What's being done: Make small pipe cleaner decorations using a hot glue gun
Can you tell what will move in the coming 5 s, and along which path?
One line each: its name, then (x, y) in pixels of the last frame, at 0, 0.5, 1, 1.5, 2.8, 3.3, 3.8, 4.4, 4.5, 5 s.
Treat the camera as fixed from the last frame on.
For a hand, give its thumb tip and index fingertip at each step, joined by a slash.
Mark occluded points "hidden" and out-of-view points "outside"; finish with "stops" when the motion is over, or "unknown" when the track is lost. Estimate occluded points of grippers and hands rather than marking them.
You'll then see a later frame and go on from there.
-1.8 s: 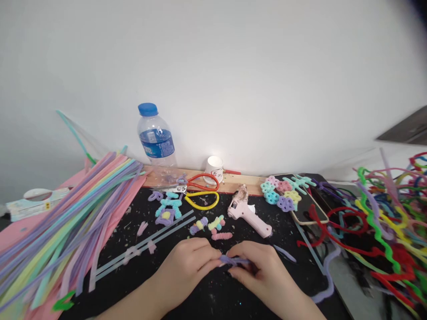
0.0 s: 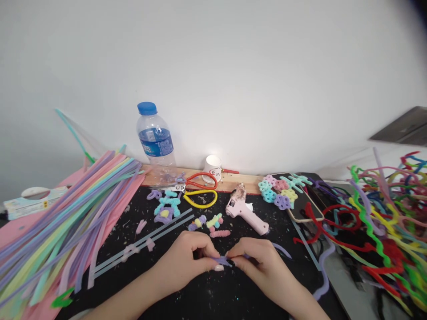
purple pipe cleaner: (225, 261) (223, 262) (225, 257) (223, 256) (230, 244) (225, 244) (229, 240) (252, 247) (253, 249) (254, 260)
pale pink hot glue gun: (244, 211) (244, 211) (244, 211) (244, 211) (244, 211) (244, 211) (244, 211) (244, 211) (244, 211) (274, 198)
left hand: (221, 263)/(218, 267) (216, 259)/(215, 271) (218, 256)/(216, 264) (224, 258)/(218, 272) (214, 234)/(214, 253) (215, 242)/(209, 265) (208, 235)/(206, 257) (214, 237)/(214, 242) (214, 239)/(215, 245) (210, 236)/(215, 246)
right hand: (233, 257)/(228, 265) (233, 256)/(234, 270) (231, 260)/(223, 262) (230, 253)/(221, 253) (232, 246)/(229, 244) (230, 248)/(224, 256) (241, 241)/(234, 245) (258, 226)/(254, 207) (259, 226)/(252, 208) (277, 214)/(267, 213)

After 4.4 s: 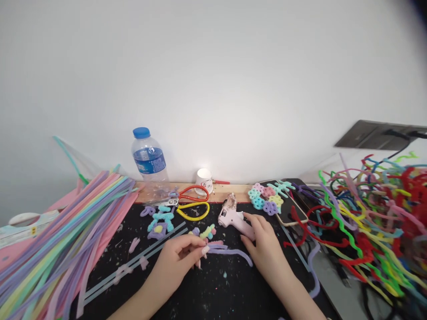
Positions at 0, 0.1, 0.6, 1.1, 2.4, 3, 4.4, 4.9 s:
purple pipe cleaner: (242, 253) (243, 255) (245, 266) (236, 269) (233, 245) (234, 247) (221, 219) (226, 216)
pale pink hot glue gun: (235, 220) (235, 220) (259, 204) (247, 220) (249, 220) (255, 215) (236, 239) (240, 235)
left hand: (206, 247)/(207, 253) (206, 249)/(208, 256) (202, 246)/(208, 256) (201, 243)/(206, 251) (198, 239)/(206, 243) (197, 237)/(201, 246) (193, 236)/(199, 245) (192, 236)/(198, 245)
right hand: (249, 233)/(244, 215) (249, 233)/(242, 216) (262, 219)/(254, 219) (238, 239)/(236, 235) (241, 234)/(240, 232) (246, 230)/(243, 223) (228, 254)/(241, 266) (230, 248)/(247, 269)

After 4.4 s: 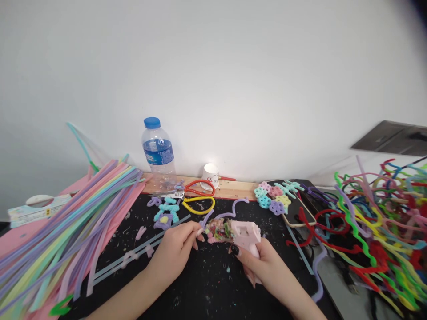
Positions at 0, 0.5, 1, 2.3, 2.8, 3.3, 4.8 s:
purple pipe cleaner: (227, 214) (232, 212) (232, 212) (226, 214) (226, 214) (226, 214) (250, 245)
pale pink hot glue gun: (242, 236) (246, 232) (247, 232) (240, 237) (238, 243) (238, 240) (246, 223)
left hand: (199, 229)/(203, 239) (198, 229)/(203, 238) (197, 229)/(202, 239) (197, 229)/(202, 238) (198, 230)/(202, 239) (197, 229)/(202, 239) (217, 257)/(218, 279)
right hand: (233, 250)/(245, 263) (236, 243)/(252, 266) (237, 243)/(252, 265) (239, 249)/(249, 259) (238, 255)/(245, 264) (238, 251)/(247, 261) (252, 235)/(249, 242)

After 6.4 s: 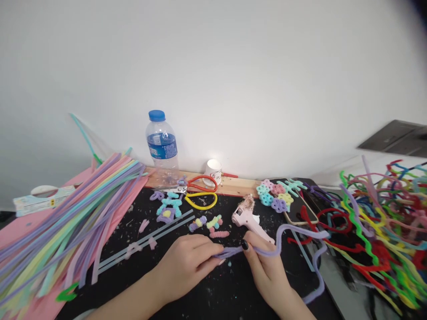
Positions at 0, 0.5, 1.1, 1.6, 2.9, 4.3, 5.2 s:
purple pipe cleaner: (270, 253) (268, 262) (271, 256) (270, 249) (260, 251) (262, 245) (263, 247)
left hand: (219, 257)/(226, 252) (220, 258)/(226, 253) (217, 252)/(226, 246) (216, 240)/(223, 251) (218, 252)/(214, 267) (222, 257)/(217, 262) (217, 250)/(225, 249)
right hand: (245, 243)/(248, 260) (234, 250)/(237, 264) (236, 242)/(236, 255) (236, 239)/(237, 252) (226, 247)/(233, 262) (234, 240)/(235, 252) (236, 238)/(237, 248)

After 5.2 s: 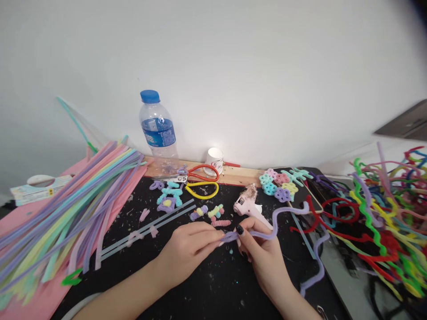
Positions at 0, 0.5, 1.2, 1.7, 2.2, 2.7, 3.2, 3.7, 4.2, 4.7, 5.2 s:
purple pipe cleaner: (267, 236) (266, 232) (265, 229) (263, 229) (265, 236) (261, 228) (243, 228) (227, 233) stops
left hand: (219, 239)/(227, 238) (220, 240)/(228, 240) (218, 238)/(226, 238) (217, 236)/(226, 238) (218, 236)/(225, 235) (216, 233)/(223, 234) (213, 229)/(220, 228) (214, 234)/(223, 233) (215, 235)/(224, 237) (214, 231)/(221, 232) (215, 233)/(221, 235)
right hand: (239, 227)/(240, 237) (240, 224)/(242, 235) (239, 223)/(238, 225) (236, 229)/(234, 229) (232, 232)/(232, 239) (239, 224)/(237, 233) (253, 229)/(249, 224) (237, 236)/(225, 232) (237, 233)/(223, 229) (237, 229)/(225, 224) (235, 230)/(222, 229)

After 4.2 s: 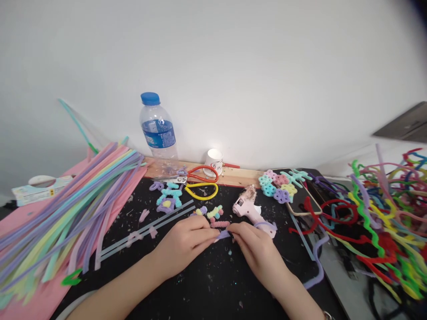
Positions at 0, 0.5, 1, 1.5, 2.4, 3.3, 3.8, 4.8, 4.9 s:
purple pipe cleaner: (225, 234) (225, 231) (224, 233) (224, 233) (237, 220) (211, 181) (217, 194) (226, 202) (226, 202)
pale pink hot glue gun: (249, 210) (249, 210) (249, 210) (249, 210) (249, 210) (258, 205) (255, 223) (251, 226) (251, 225)
left hand: (213, 237)/(222, 238) (213, 232)/(220, 233) (213, 234)/(220, 236) (214, 235)/(220, 237) (204, 218)/(210, 218) (192, 199)/(192, 197) (196, 208)/(201, 206) (202, 215)/(205, 212) (202, 215)/(205, 212)
right hand: (235, 235)/(222, 230) (235, 230)/(223, 225) (234, 231)/(221, 230) (234, 232)/(223, 232) (253, 224)/(246, 212) (258, 218)/(255, 209) (249, 237)/(247, 232) (244, 234)/(249, 255) (245, 234)/(250, 257)

